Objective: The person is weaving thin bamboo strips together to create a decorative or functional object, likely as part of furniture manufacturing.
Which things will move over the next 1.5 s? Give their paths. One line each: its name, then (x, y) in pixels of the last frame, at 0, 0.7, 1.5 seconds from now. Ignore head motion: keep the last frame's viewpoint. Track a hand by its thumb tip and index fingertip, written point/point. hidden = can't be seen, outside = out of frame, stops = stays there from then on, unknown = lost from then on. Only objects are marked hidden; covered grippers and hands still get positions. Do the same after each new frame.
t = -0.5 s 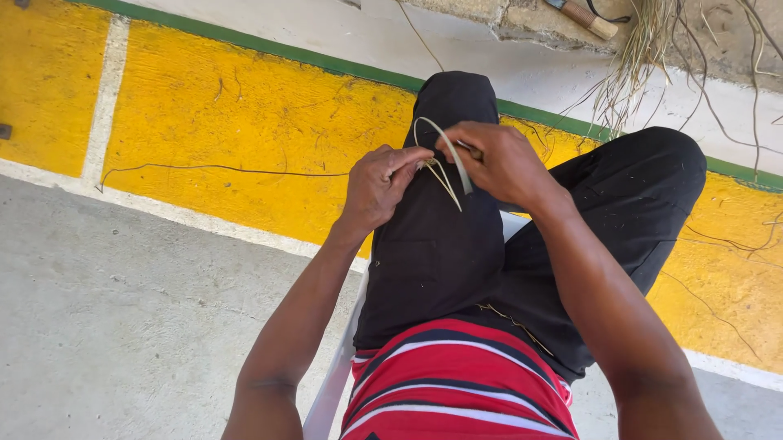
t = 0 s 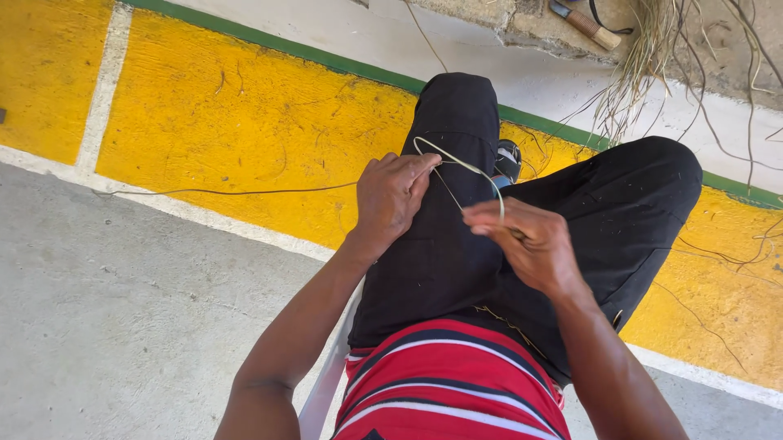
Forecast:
small woven bamboo piece: (433, 165) (450, 175) (455, 196)
thin green bamboo strip: (475, 170) (497, 207) (499, 205)
left hand: (429, 172)/(437, 156) (435, 173)/(444, 161) (446, 191)/(455, 174)
right hand: (480, 226)/(472, 220) (535, 261)/(526, 254) (464, 199)/(462, 189)

